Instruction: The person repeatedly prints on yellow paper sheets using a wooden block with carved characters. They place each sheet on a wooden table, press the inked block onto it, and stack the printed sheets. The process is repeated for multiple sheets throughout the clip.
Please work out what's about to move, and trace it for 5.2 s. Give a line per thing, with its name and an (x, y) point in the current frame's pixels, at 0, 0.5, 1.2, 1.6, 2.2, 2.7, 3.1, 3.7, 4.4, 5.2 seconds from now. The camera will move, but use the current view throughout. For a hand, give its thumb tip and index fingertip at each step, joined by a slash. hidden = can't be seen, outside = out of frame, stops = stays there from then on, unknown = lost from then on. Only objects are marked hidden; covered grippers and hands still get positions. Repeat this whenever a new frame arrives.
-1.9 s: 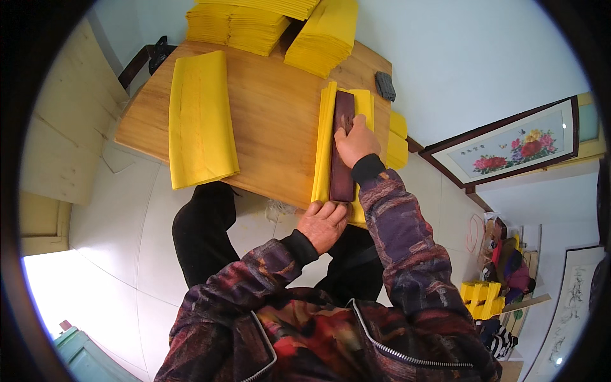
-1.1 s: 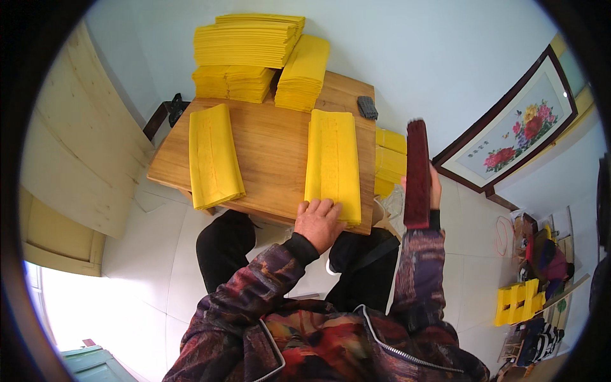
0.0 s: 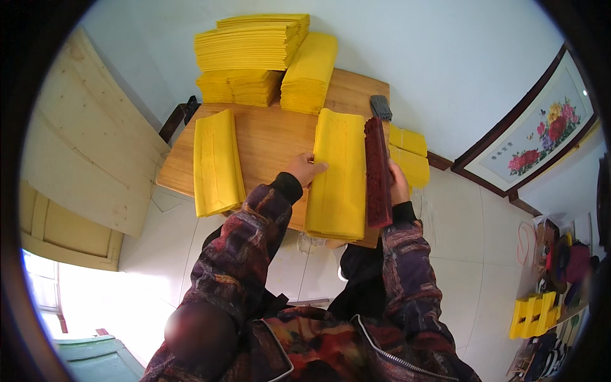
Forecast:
dark red carved wooden printing block: (377, 172) (376, 169) (399, 186) (410, 201) (412, 212) (413, 214) (426, 228) (425, 234) (392, 178) (258, 176)
folded yellow paper sheet: (339, 173) (336, 166) (245, 160) (195, 168) (217, 160) stops
left hand: (325, 165)/(322, 163) (327, 169)/(327, 153) (233, 169)/(231, 150) (186, 173)/(186, 161) (204, 163)/(204, 152) (203, 159)/(194, 151) (197, 155)/(204, 153) (193, 163)/(198, 158) (196, 187)/(196, 181) (210, 192)/(205, 182)
right hand: (393, 161)/(380, 156) (392, 158)/(380, 154) (413, 178)/(397, 175) (424, 194)/(411, 189) (425, 207)/(413, 199) (422, 211)/(415, 204) (437, 226)/(425, 222) (437, 229)/(429, 225) (395, 182)/(382, 179) (265, 167)/(253, 166)

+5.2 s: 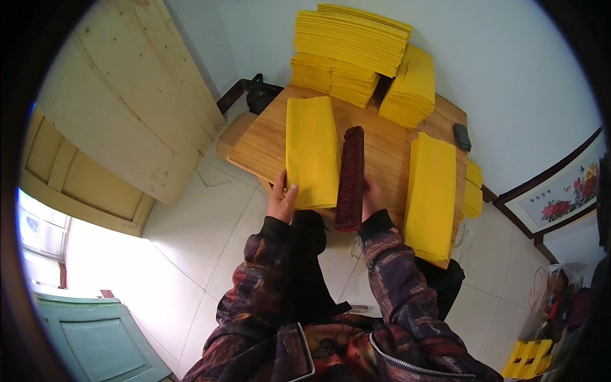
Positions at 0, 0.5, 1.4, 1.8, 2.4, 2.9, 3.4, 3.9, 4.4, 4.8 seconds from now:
dark red carved wooden printing block: (351, 179) (351, 179) (482, 285) (435, 291) (425, 279) (421, 280) (418, 281) (419, 281) (427, 284) (490, 263)
left hand: (294, 183)/(285, 170) (299, 167)/(286, 154) (384, 214)/(384, 209) (363, 199)/(362, 200) (347, 211)/(347, 194) (348, 212)/(347, 197) (349, 216)/(349, 202) (353, 219)/(352, 208) (367, 215)/(366, 206) (388, 206)/(385, 205)
right hand: (362, 171)/(348, 167) (364, 171)/(350, 165) (492, 290)/(487, 286) (442, 287)/(440, 293) (427, 277)/(430, 282) (421, 278)/(425, 282) (419, 279)/(421, 283) (418, 278)/(421, 284) (426, 281)/(428, 281) (497, 267)/(491, 265)

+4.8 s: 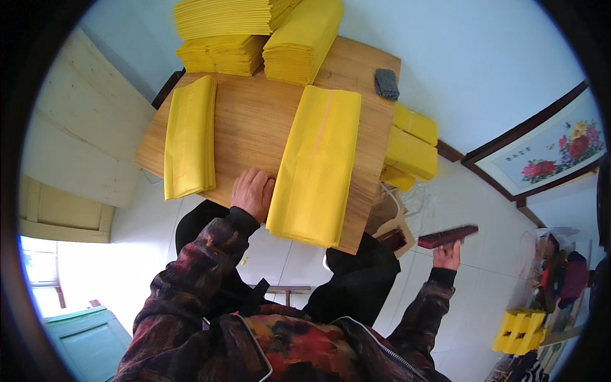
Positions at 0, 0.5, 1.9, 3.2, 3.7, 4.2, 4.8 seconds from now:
dark red carved wooden printing block: (448, 237) (342, 143) (360, 116) (359, 153) (375, 165) (349, 153) (330, 151)
left hand: (271, 181)/(270, 179) (292, 196)/(282, 197) (310, 153)/(306, 128) (299, 169)/(299, 143) (329, 261)/(344, 225) (333, 261)/(345, 228) (325, 256)/(342, 235)
right hand: (458, 242)/(450, 240) (344, 126)/(359, 133) (379, 104)/(371, 105) (373, 133)/(369, 141) (395, 147)/(384, 147) (361, 134)/(361, 147) (330, 133)/(350, 134)

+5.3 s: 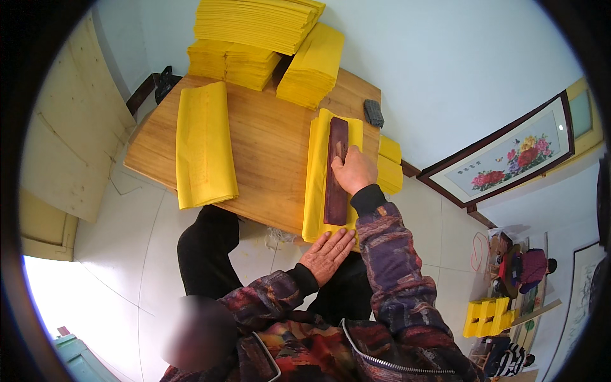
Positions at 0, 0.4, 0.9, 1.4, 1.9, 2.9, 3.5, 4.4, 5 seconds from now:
dark red carved wooden printing block: (337, 171) (334, 174) (331, 174) (401, 168) (399, 245) (394, 243) stops
folded yellow paper sheet: (331, 178) (331, 178) (331, 178) (331, 178) (331, 178) (329, 168) (241, 136) (191, 138) (204, 145)
right hand: (338, 158)/(350, 159) (332, 159)/(344, 158) (330, 159)/(341, 157) (414, 164)/(402, 161) (404, 247)/(401, 243) (401, 244)/(394, 242) (403, 244)/(399, 239) (396, 245)/(390, 239) (397, 242)/(386, 231)

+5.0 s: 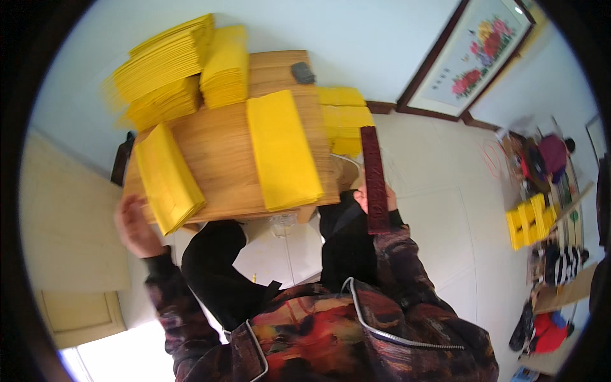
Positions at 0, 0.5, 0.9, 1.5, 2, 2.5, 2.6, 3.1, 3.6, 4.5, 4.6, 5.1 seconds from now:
dark red carved wooden printing block: (374, 180) (298, 131) (287, 139) (285, 146) (284, 147) (287, 136) (328, 109) (384, 174) stops
folded yellow paper sheet: (284, 150) (284, 150) (284, 150) (284, 150) (284, 150) (284, 150) (284, 150) (284, 150) (279, 145) (169, 169) (164, 174) (171, 173)
left hand: (145, 208)/(136, 198) (284, 220)/(274, 196) (289, 220)/(277, 196) (292, 220)/(283, 200) (314, 219)/(313, 203) (312, 220)/(311, 194) (313, 220)/(312, 195) (254, 161)/(248, 154) (260, 148)/(256, 148) (155, 183)/(150, 182) (151, 187)/(146, 187) (154, 186)/(152, 186)
right hand: (378, 179)/(364, 172) (299, 118)/(307, 121) (280, 127)/(293, 122) (277, 135)/(289, 129) (277, 139)/(284, 130) (286, 114)/(292, 117) (339, 96)/(333, 101) (387, 174)/(381, 168) (383, 173)/(377, 167) (387, 170)/(381, 168) stops

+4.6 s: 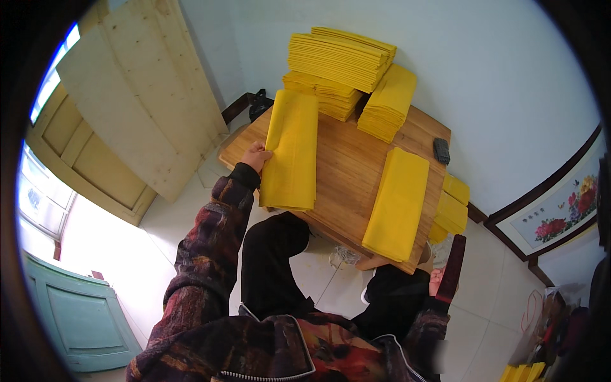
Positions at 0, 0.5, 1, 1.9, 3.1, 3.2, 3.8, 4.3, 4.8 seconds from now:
dark red carved wooden printing block: (452, 269) (451, 269) (449, 252) (402, 199) (400, 200) (400, 199) (450, 263) (445, 265) (443, 264)
left hand: (272, 151)/(268, 148) (272, 151)/(269, 149) (283, 174)/(284, 166) (350, 268)/(351, 263) (386, 271)/(398, 251) (385, 270)/(398, 251) (379, 252)/(387, 236) (380, 186)/(377, 185) (380, 186)/(378, 181)
right hand: (456, 272)/(453, 268) (455, 273)/(452, 270) (453, 249)/(450, 241) (403, 186)/(414, 188) (400, 188)/(408, 189) (400, 188)/(408, 189) (456, 262)/(450, 261) (451, 265)/(447, 261) (451, 264)/(444, 259)

